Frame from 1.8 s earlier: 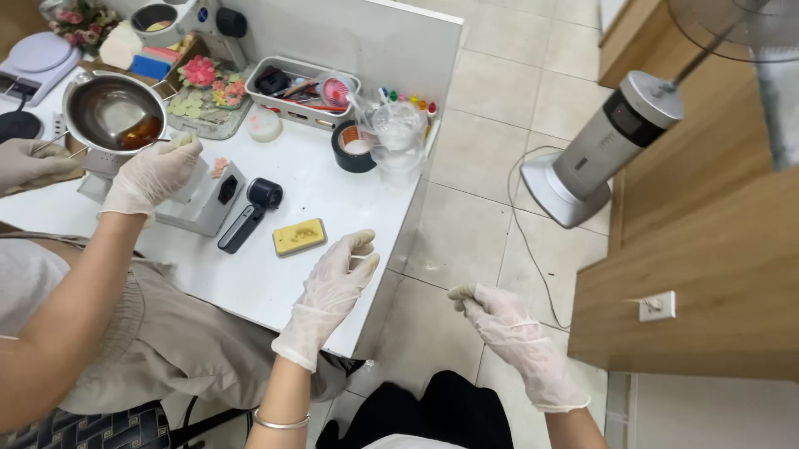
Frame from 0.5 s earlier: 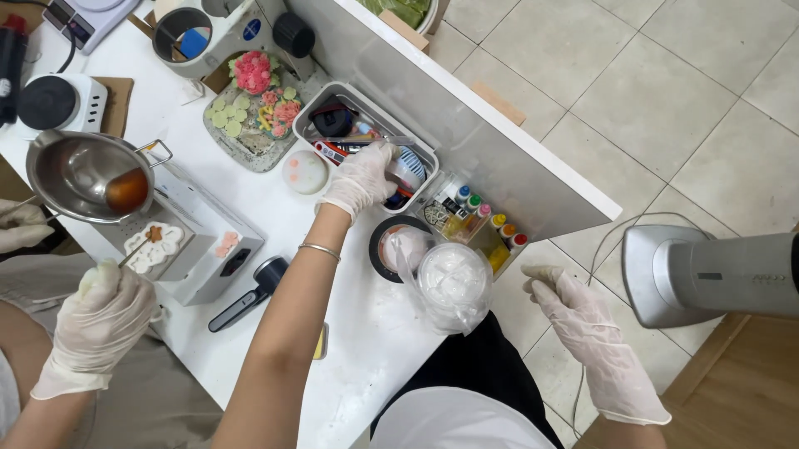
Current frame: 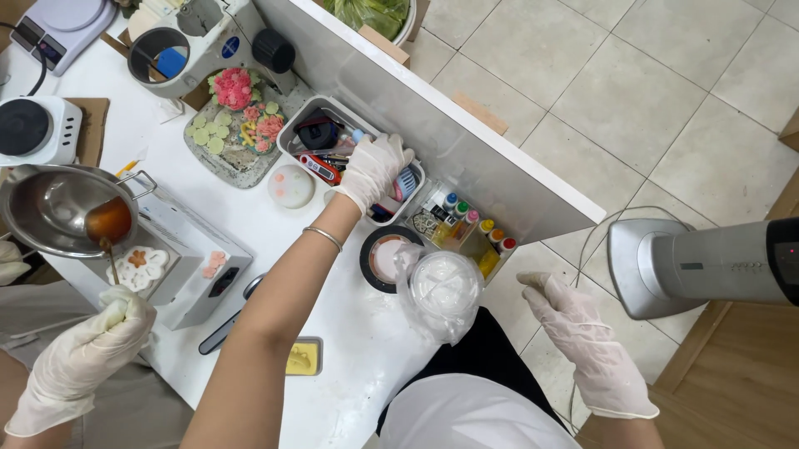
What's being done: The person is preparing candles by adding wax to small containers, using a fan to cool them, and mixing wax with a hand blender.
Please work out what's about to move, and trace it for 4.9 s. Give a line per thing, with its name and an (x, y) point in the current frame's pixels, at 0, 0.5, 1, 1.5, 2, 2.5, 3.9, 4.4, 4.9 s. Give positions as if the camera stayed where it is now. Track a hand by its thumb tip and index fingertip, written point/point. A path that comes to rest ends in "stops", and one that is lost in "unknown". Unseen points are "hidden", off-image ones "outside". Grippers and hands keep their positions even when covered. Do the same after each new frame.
blue and pink handheld fan: (402, 182) (394, 167) (441, 285) outside outside outside outside outside outside
left hand: (393, 185)/(403, 159) (385, 181)/(384, 154) (453, 362)/(402, 299) outside outside outside outside outside outside
right hand: (527, 295)/(522, 281) (507, 301)/(500, 288) (493, 343)/(523, 265) outside outside outside outside outside outside

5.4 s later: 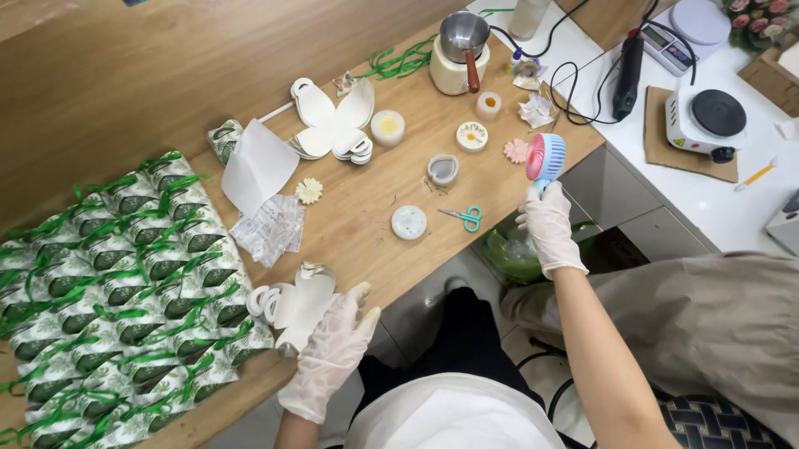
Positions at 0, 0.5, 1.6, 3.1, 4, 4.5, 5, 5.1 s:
blue and pink handheld fan: (544, 162) (491, 130) (504, 131) (502, 141) (506, 138) (495, 147) (497, 154) (494, 158)
round white daisy mold: (471, 136) (471, 136) (471, 136) (476, 154) stops
left hand: (374, 314)/(363, 290) (450, 199)/(429, 185) (484, 160)/(458, 130) (469, 163)/(471, 125) (477, 174)/(467, 137) (477, 173)/(464, 137) (473, 169)/(462, 140) (472, 166)/(462, 140)
right hand: (530, 188)/(534, 194) (499, 150)/(509, 146) (508, 151)/(515, 143) (509, 163)/(515, 153) (511, 162)/(517, 152) (504, 171)/(509, 157) (506, 180)/(502, 160) (501, 183)/(501, 161)

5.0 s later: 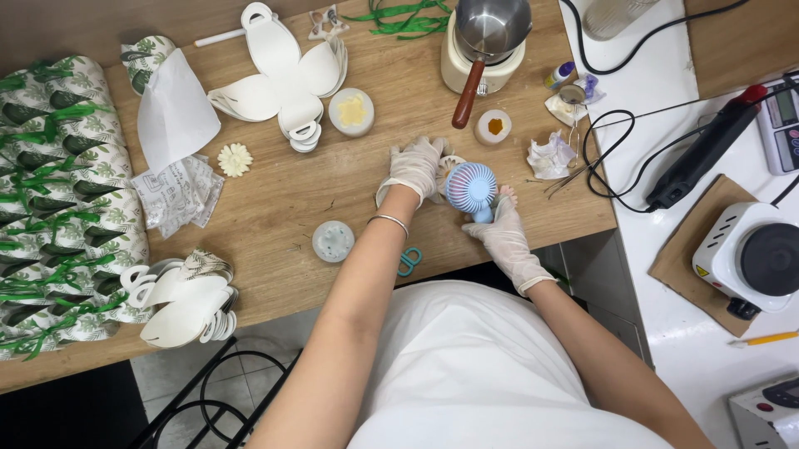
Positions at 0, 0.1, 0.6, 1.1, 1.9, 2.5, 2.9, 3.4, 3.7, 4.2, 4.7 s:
blue and pink handheld fan: (472, 191) (470, 190) (461, 200) (464, 199) (504, 146) (505, 166) (505, 164) (514, 168) (496, 177) stops
pink wax flower: (507, 196) (507, 196) (507, 196) (507, 196) (512, 138) (517, 79) (509, 54) (502, 30) stops
left hand: (438, 193)/(443, 152) (439, 190)/(444, 152) (438, 178)/(442, 156) (436, 178)/(440, 157) (508, 209)/(523, 195) (541, 82)/(563, 50) (518, 47)/(536, 17) (457, 174)/(444, 131) (452, 196)/(457, 147) (448, 203)/(459, 142) (453, 192)/(460, 142)
right hand: (464, 227)/(476, 199) (461, 225)/(477, 196) (455, 223)/(471, 203) (454, 219)/(474, 198) (511, 180)/(513, 163) (518, 196)/(516, 183) (516, 196)/(512, 182) (513, 195)/(515, 184) (493, 204)/(500, 196) (491, 201)/(496, 199) (491, 200)/(494, 194)

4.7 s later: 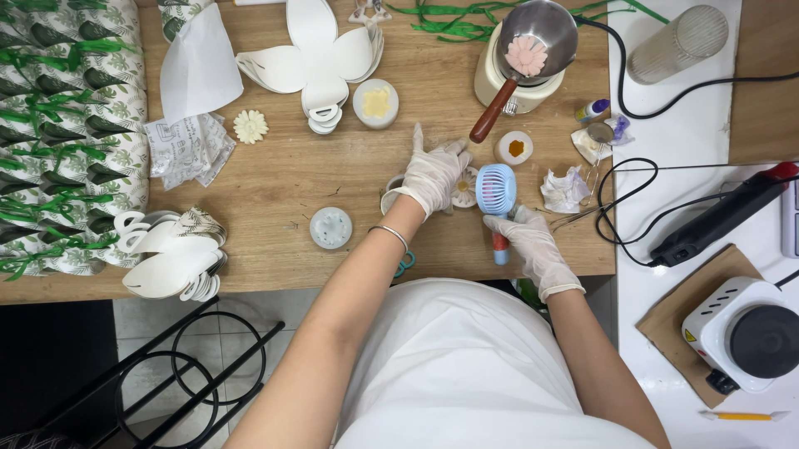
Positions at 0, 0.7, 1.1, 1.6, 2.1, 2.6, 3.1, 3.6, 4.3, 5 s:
left hand: (450, 203)/(467, 156) (433, 142)/(441, 116) (430, 146)/(443, 130) (429, 152)/(446, 129) (426, 151)/(446, 131) (428, 154)/(446, 127) (429, 152)/(447, 124) (427, 155)/(447, 126) (441, 152)/(448, 142) (364, 221)/(321, 188)
right hand: (486, 219)/(490, 214) (486, 217)/(492, 211) (487, 217)/(493, 214) (488, 218)/(495, 212) (488, 219)/(494, 214) (489, 219)/(501, 228) (491, 215)/(496, 217) stops

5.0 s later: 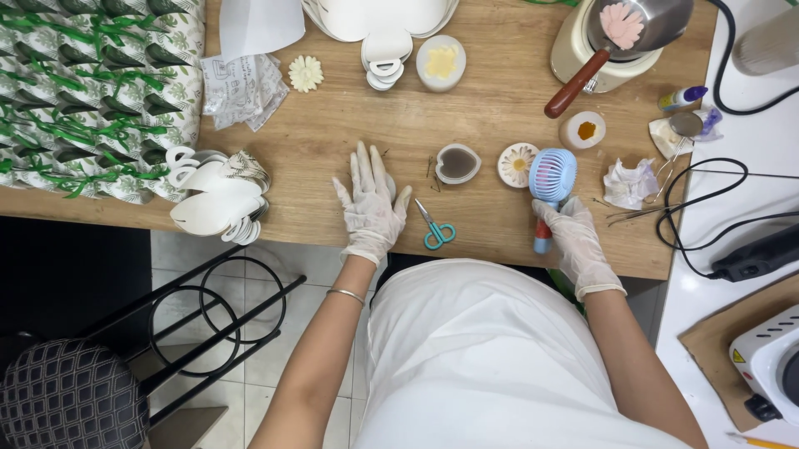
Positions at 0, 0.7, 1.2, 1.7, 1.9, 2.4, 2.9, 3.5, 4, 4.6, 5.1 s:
round mold with blue-green specks: (384, 194) (377, 189) (381, 184) (415, 141) (450, 118) (507, 109) stops
left hand: (410, 188)/(371, 149) (399, 213)/(350, 153) (405, 206)/(355, 147) (435, 169)/(392, 95) (467, 147)/(432, 63) (509, 142)/(519, 49) (503, 156)/(508, 65) (348, 137)/(345, 142) stops

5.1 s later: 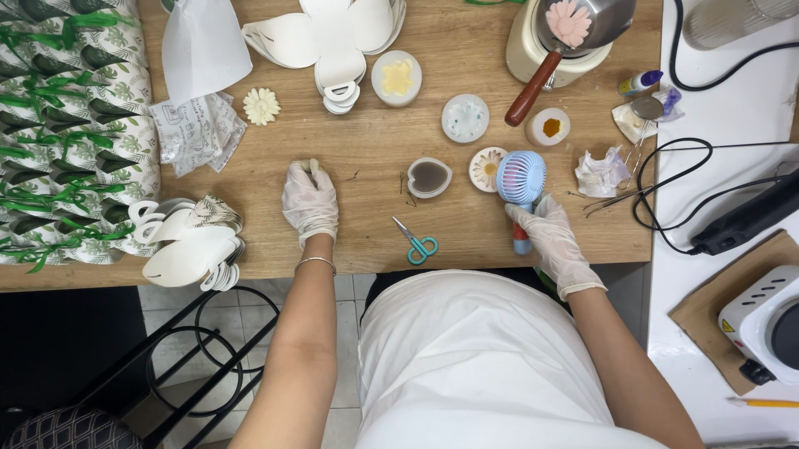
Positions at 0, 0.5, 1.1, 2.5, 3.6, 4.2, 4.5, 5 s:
left hand: (316, 162)/(312, 170) (316, 161)/(311, 170) (316, 161)/(312, 171) (316, 162)/(312, 171) (366, 187)/(362, 179) (368, 187)/(367, 175) (355, 163)/(360, 158) (357, 168)/(358, 164)

